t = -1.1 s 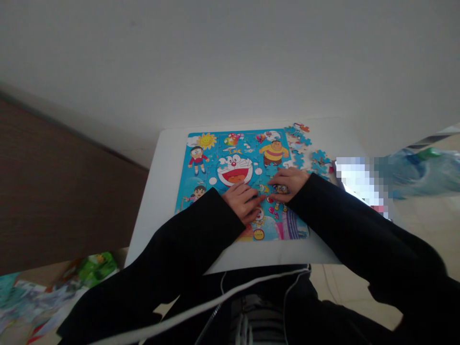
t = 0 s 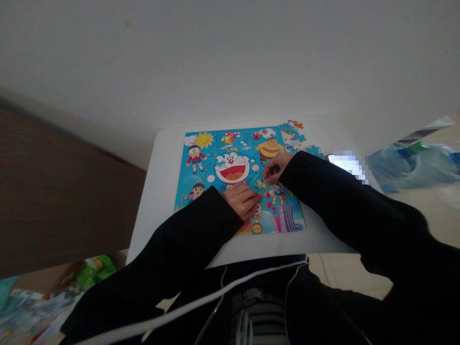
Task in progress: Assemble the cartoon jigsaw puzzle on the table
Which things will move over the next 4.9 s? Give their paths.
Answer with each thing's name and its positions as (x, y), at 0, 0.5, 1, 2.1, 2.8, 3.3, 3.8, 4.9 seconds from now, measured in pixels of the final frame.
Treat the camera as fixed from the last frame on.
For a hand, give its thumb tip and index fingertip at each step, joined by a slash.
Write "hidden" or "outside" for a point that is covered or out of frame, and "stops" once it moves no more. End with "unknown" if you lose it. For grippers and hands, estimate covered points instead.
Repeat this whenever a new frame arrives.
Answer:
left hand: (259, 203)/(263, 198) (259, 197)/(262, 192) (265, 189)/(259, 181) (263, 186)/(261, 183) (261, 183)/(265, 180) (260, 188)/(262, 186) (270, 178)/(257, 172) (259, 186)/(259, 185)
right hand: (266, 182)/(263, 180) (273, 192)/(270, 189) (272, 191)/(268, 186) (274, 197)/(266, 193) (267, 199)/(260, 197) (270, 200)/(262, 196) (273, 185)/(267, 179) (267, 186)/(267, 181)

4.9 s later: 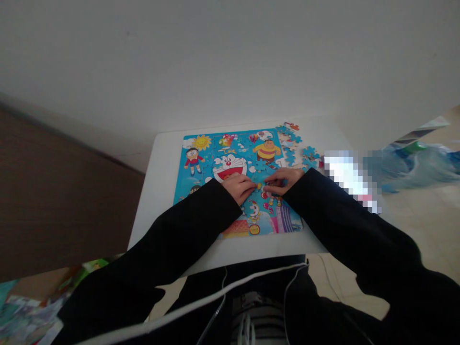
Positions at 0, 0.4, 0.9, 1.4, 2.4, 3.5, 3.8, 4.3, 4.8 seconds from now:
blue jigsaw puzzle piece: (261, 184) (260, 184) (261, 184) (259, 176) (258, 174) (257, 175) stops
right hand: (264, 187)/(264, 182) (266, 185)/(263, 184) (266, 184)/(267, 186) (262, 176)/(257, 174) (260, 172)/(254, 166) (260, 174)/(255, 168) (259, 175)/(254, 169) (258, 175)/(255, 168) (256, 179)/(252, 172)

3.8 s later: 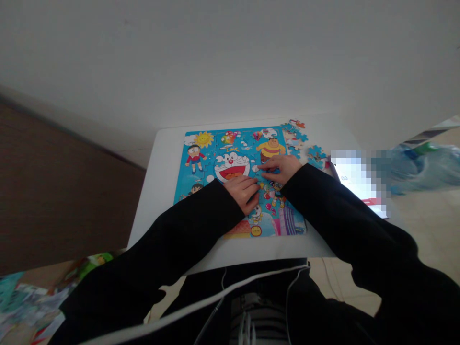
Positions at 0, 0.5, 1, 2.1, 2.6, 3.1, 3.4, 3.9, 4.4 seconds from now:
left hand: (259, 193)/(261, 188) (259, 194)/(262, 183) (254, 193)/(260, 187) (253, 188)/(258, 180) stops

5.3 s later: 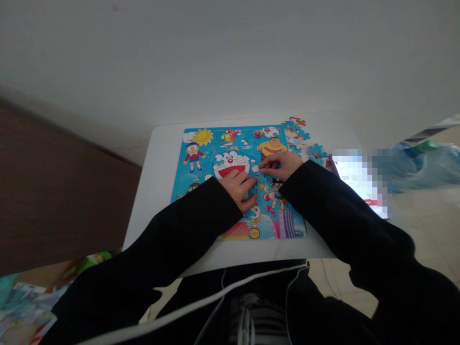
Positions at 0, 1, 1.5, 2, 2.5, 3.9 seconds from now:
left hand: (256, 194)/(257, 180) (260, 203)/(265, 192) (260, 201)/(264, 192) (260, 201)/(264, 192) (259, 200)/(264, 192) (256, 194)/(260, 185)

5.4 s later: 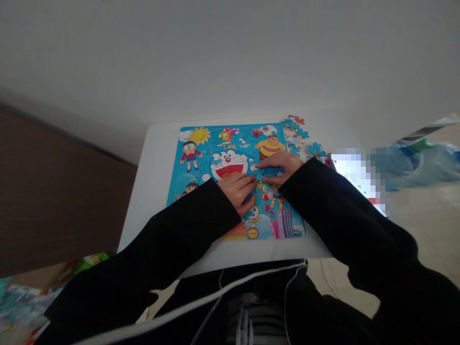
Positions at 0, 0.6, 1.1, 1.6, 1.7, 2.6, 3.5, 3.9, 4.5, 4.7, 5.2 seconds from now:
blue jigsaw puzzle piece: (258, 173) (259, 173) (259, 173) (257, 174) (257, 175) (257, 176) (261, 176) (263, 178) (268, 173) (266, 172) (269, 165)
left hand: (255, 194)/(258, 183) (255, 193)/(258, 182) (255, 193)/(257, 182) (254, 193)/(258, 183) (255, 193)/(257, 182) (255, 195)/(261, 184) (254, 193)/(262, 183) (257, 195)/(262, 183) (256, 194)/(262, 182) (255, 191)/(261, 177) (261, 178)/(265, 166)
right hand: (262, 178)/(255, 167) (264, 174)/(257, 165) (261, 177)/(256, 167) (260, 180)/(255, 166) (260, 180)/(254, 167) (260, 181)/(255, 171) (265, 181)/(261, 177) (271, 184)/(264, 180) (275, 176)/(270, 163) (275, 176)/(268, 164) (273, 169)/(272, 159)

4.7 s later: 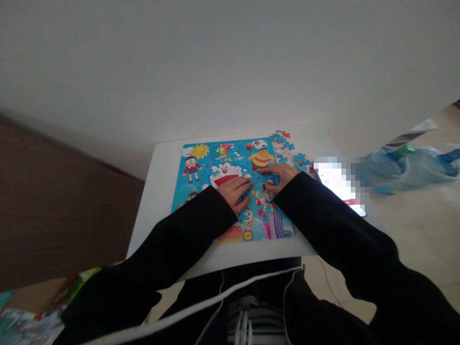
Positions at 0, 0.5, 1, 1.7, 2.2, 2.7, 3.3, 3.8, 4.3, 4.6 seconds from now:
blue jigsaw puzzle piece: (259, 180) (260, 174) (256, 172) (254, 175) (255, 177) (256, 175) (258, 173) (261, 171) stops
left hand: (249, 197)/(254, 184) (254, 185)/(257, 174) (249, 180)/(251, 176) (250, 180)/(248, 168) (252, 181)/(249, 173) (252, 180)/(250, 173) (253, 181)/(250, 174) (255, 184)/(256, 173) (256, 187)/(258, 175) (257, 188)/(259, 176)
right hand: (266, 183)/(260, 173) (264, 177)/(263, 168) (263, 172)/(262, 167) (261, 179)/(260, 173) (261, 182)/(261, 172) (260, 178)/(266, 169) (261, 173)/(269, 169) (266, 170)/(268, 169) (266, 176)/(269, 170) (273, 172)/(271, 166)

